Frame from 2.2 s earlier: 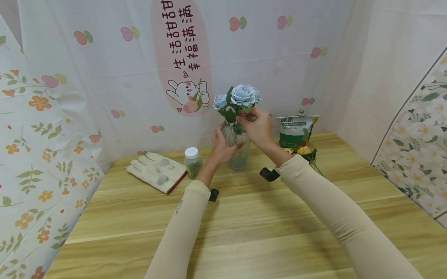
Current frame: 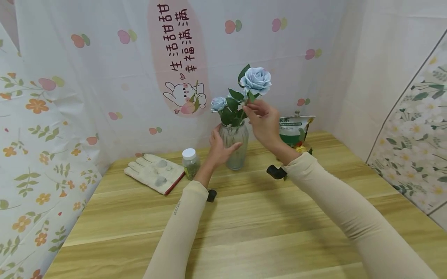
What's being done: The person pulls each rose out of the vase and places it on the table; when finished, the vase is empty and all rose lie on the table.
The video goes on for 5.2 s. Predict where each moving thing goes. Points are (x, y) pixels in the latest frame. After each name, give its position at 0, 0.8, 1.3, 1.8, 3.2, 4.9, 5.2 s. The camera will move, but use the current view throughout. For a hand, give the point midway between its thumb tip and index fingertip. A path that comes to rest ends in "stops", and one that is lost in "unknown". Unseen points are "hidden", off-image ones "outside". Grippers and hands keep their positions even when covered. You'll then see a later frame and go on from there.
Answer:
light blue rose: (249, 101) (270, 93) (279, 102) (276, 119) (275, 152) (274, 173) (274, 173)
right hand: (246, 105) (264, 107) (275, 115) (278, 128) (279, 156) (278, 175) (278, 176)

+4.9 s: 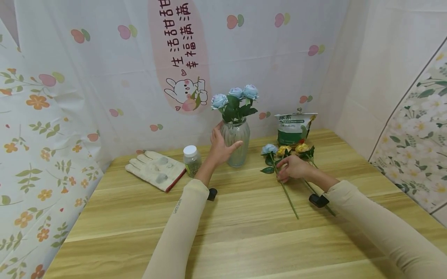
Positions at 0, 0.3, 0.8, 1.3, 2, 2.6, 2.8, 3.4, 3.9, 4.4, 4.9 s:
right hand: (280, 173) (279, 174) (282, 166) (277, 152) (260, 134) (259, 116) (257, 112) (255, 107) (252, 105) (250, 107) (246, 110)

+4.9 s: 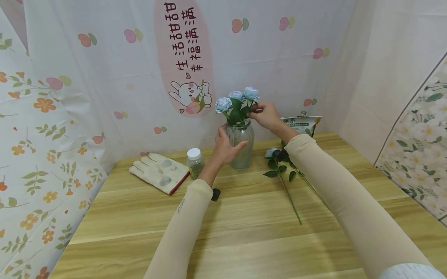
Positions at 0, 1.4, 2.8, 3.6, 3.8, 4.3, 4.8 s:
light blue rose: (247, 112) (249, 103) (258, 86) (286, 65) (290, 71) (287, 104) (276, 136)
right hand: (250, 113) (254, 101) (263, 76) (293, 53) (296, 60) (291, 95) (284, 132)

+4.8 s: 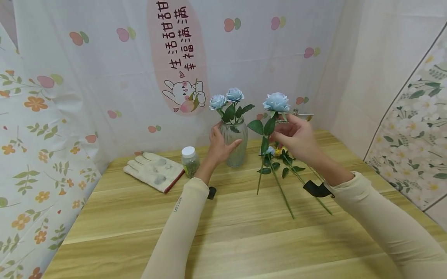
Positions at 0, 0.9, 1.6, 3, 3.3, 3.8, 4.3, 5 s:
light blue rose: (267, 133) (264, 171) (265, 186) stops
right hand: (275, 129) (266, 159) (265, 173) (264, 176) (263, 176) (265, 173) (263, 163) (247, 137)

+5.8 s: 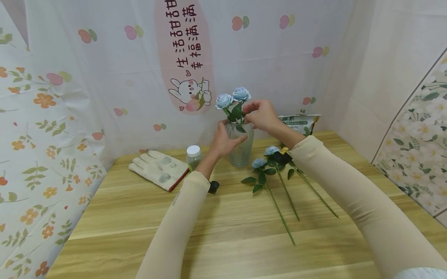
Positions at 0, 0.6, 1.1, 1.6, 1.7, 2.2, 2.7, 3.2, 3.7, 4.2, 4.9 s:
light blue rose: (241, 114) (240, 114) (239, 114) (238, 115) (238, 115) (247, 110) (250, 106) (255, 101) (267, 90) (284, 87) (286, 117)
right hand: (246, 113) (244, 113) (243, 110) (243, 113) (242, 112) (247, 102) (251, 99) (256, 91) (270, 79) (288, 76) (287, 111)

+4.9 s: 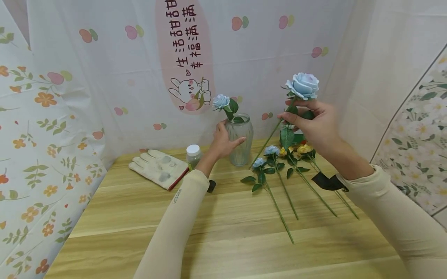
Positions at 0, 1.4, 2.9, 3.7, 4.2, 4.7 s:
light blue rose: (284, 116) (252, 188) (243, 200) (246, 202) stops
right hand: (285, 110) (252, 174) (244, 187) (255, 170) (249, 146) (243, 126)

